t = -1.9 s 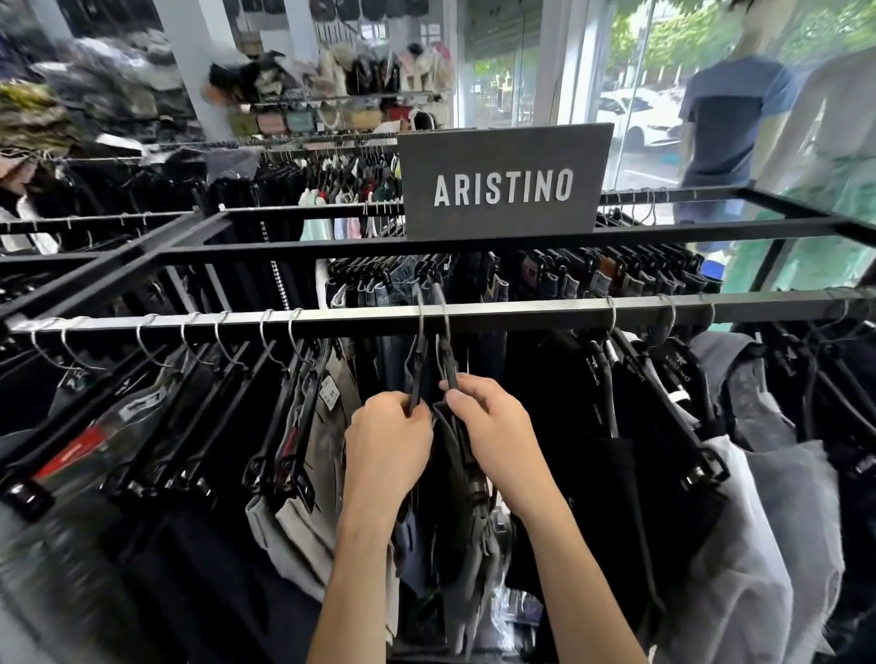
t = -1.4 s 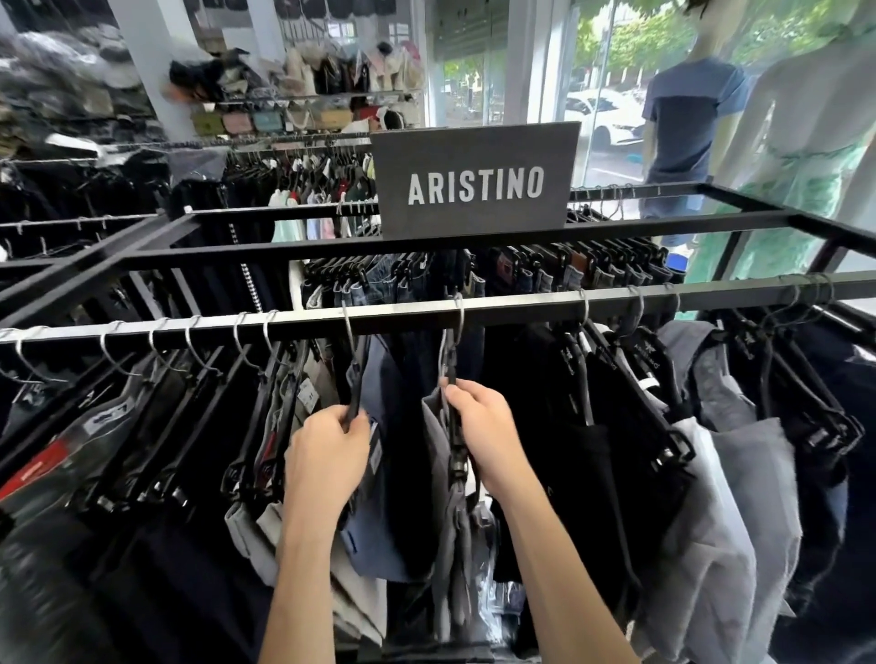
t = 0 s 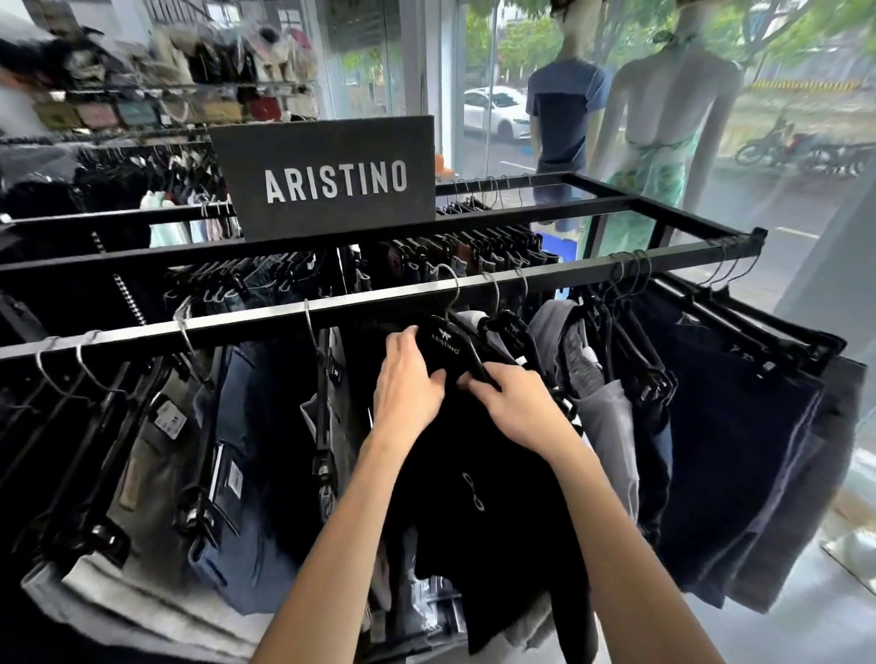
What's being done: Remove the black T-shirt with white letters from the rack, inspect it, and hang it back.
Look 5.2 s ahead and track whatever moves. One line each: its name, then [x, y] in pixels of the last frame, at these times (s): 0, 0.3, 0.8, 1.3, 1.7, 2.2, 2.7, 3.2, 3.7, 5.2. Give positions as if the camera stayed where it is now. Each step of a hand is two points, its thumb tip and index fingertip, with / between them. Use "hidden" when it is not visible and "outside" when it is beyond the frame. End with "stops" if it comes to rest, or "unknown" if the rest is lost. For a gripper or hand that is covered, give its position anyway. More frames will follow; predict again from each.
black T-shirt with white letters: [486, 500] [491, 490] [546, 449] [592, 433] [627, 436] [717, 548] outside outside hidden hidden
left hand: [443, 369]/[417, 329] [462, 334]/[439, 307] [535, 250]/[509, 245] [611, 229]/[579, 225] [722, 223]/[680, 213] outside/[866, 293] unknown
right hand: [471, 382]/[464, 388] [521, 371]/[506, 375] [617, 276]/[617, 290] [694, 250]/[695, 235] [836, 254]/[836, 242] outside unknown

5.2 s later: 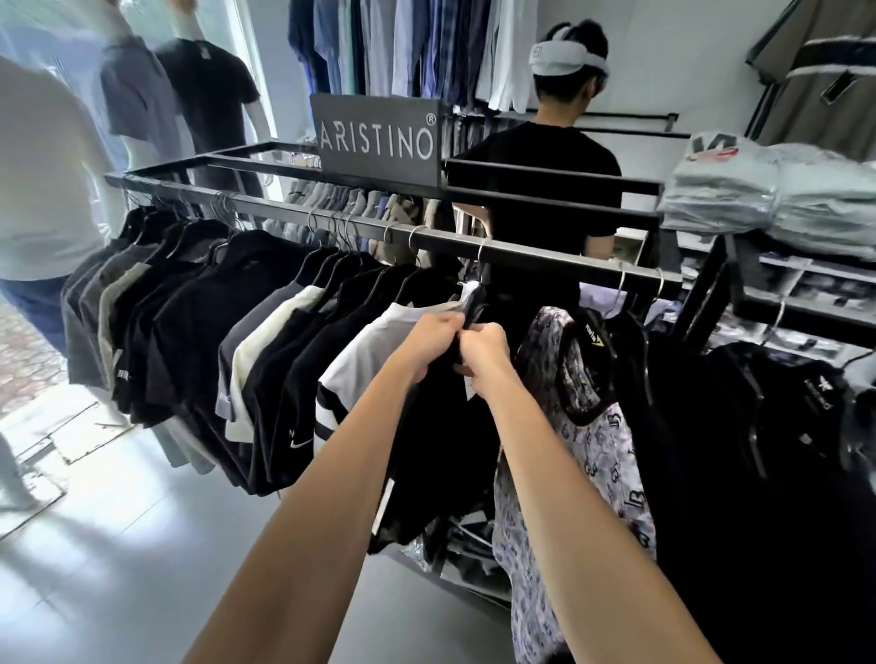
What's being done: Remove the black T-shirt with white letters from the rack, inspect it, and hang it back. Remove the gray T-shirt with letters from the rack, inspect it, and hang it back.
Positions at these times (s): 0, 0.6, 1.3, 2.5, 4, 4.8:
left hand: [462, 320]/[476, 331] [332, 359]/[306, 321] outside unknown
right hand: [453, 331]/[451, 333] [353, 324]/[362, 281] outside unknown

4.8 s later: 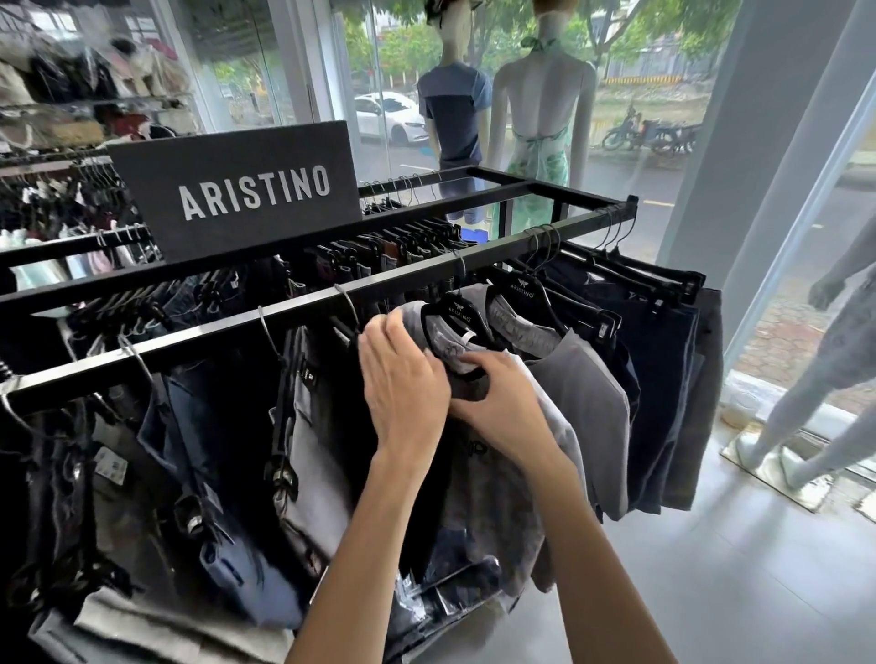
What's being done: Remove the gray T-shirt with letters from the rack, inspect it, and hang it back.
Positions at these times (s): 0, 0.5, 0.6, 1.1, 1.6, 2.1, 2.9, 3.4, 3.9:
gray patterned T-shirt with letters: [486, 472] [486, 451] [484, 450] [479, 447] [522, 448] [627, 436] [756, 447] [710, 544] outside
left hand: [421, 353]/[398, 313] [425, 354]/[407, 320] [424, 342]/[402, 303] [442, 331]/[440, 299] [494, 305]/[480, 287] [611, 252]/[594, 245] [805, 239]/[797, 223] outside outside
right hand: [439, 402]/[457, 357] [499, 359]/[500, 344] [495, 354]/[505, 338] [499, 352]/[508, 345] [572, 305]/[606, 341] [729, 249]/[751, 282] outside outside outside

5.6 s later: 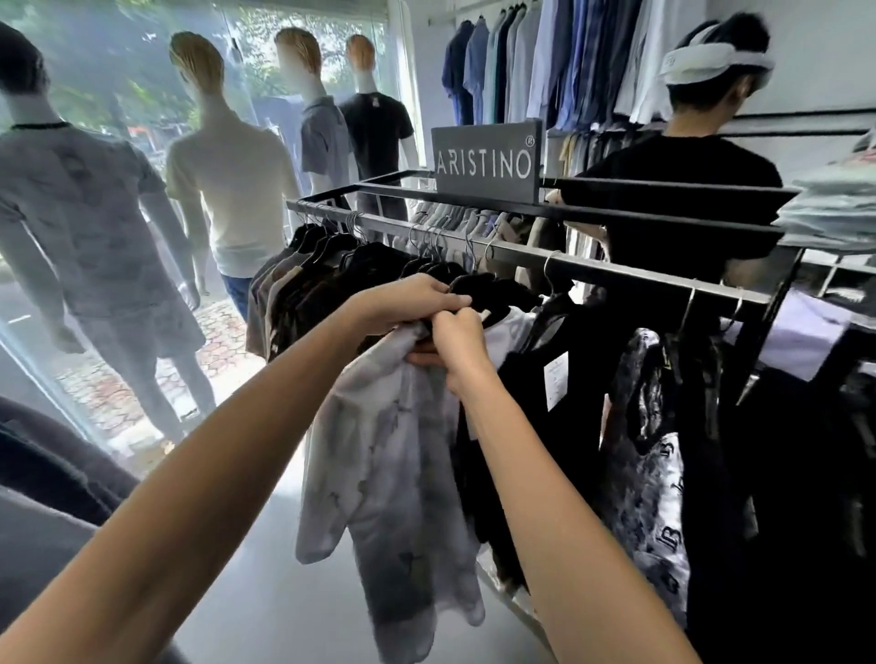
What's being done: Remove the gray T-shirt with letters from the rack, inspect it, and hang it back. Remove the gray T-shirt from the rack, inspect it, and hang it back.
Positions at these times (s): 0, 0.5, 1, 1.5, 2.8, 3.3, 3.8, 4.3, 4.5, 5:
gray patterned T-shirt with letters: hidden hidden [447, 432] [471, 405] stops
plain gray T-shirt: [41, 555] [41, 555] [41, 555] [41, 555] outside outside outside outside outside outside

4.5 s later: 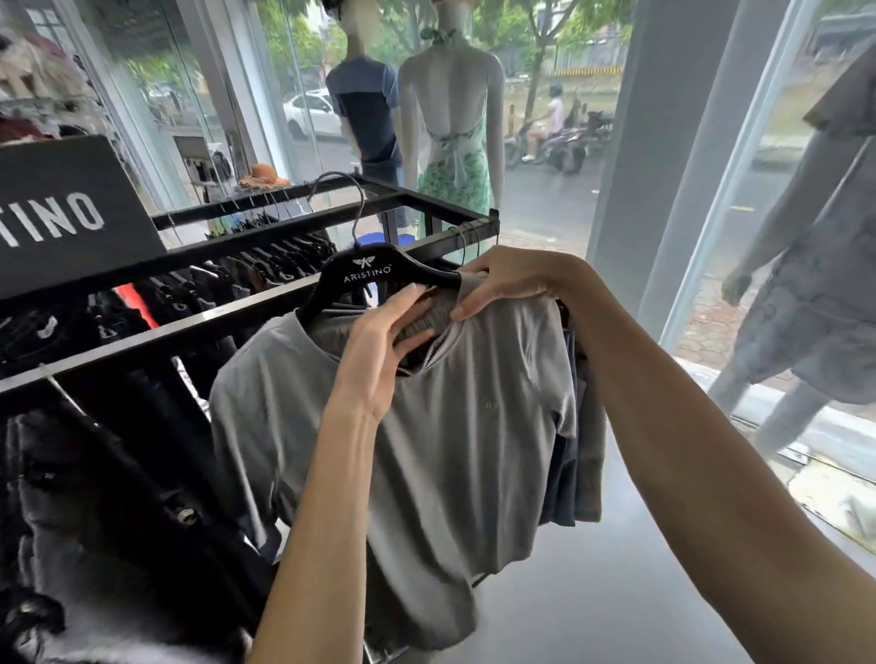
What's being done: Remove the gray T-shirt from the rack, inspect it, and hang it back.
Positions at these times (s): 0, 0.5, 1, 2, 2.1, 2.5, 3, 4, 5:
plain gray T-shirt: [411, 452] [532, 407] [801, 466] hidden hidden hidden hidden hidden hidden
left hand: [415, 292]/[432, 283] [639, 270]/[647, 265] outside unknown
right hand: [453, 315]/[449, 301] [657, 318]/[654, 304] outside unknown

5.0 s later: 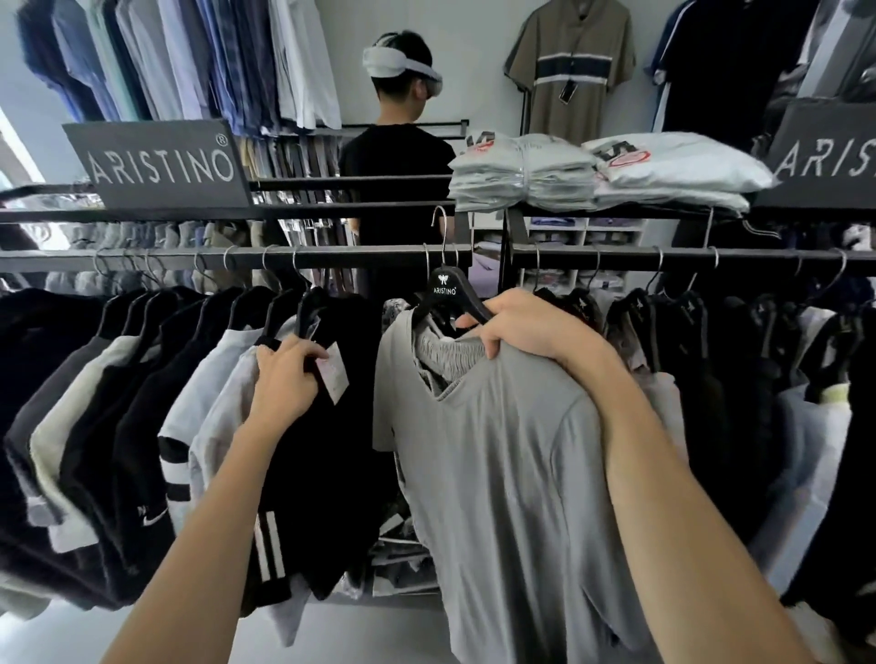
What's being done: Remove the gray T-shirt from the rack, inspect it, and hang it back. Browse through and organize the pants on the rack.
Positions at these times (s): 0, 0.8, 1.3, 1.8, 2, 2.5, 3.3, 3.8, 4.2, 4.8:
gray patterned T-shirt with letters: [226, 431] [226, 431] [228, 469] [184, 442] hidden hidden hidden hidden hidden hidden
plain gray T-shirt: [500, 486] [358, 477] [380, 477] hidden hidden hidden hidden hidden hidden hidden
left hand: [295, 374]/[323, 359] [297, 395]/[297, 352] [276, 380]/[265, 365] outside outside unknown
right hand: [491, 353]/[459, 342] [360, 369]/[366, 337] [291, 308]/[293, 266] outside outside unknown

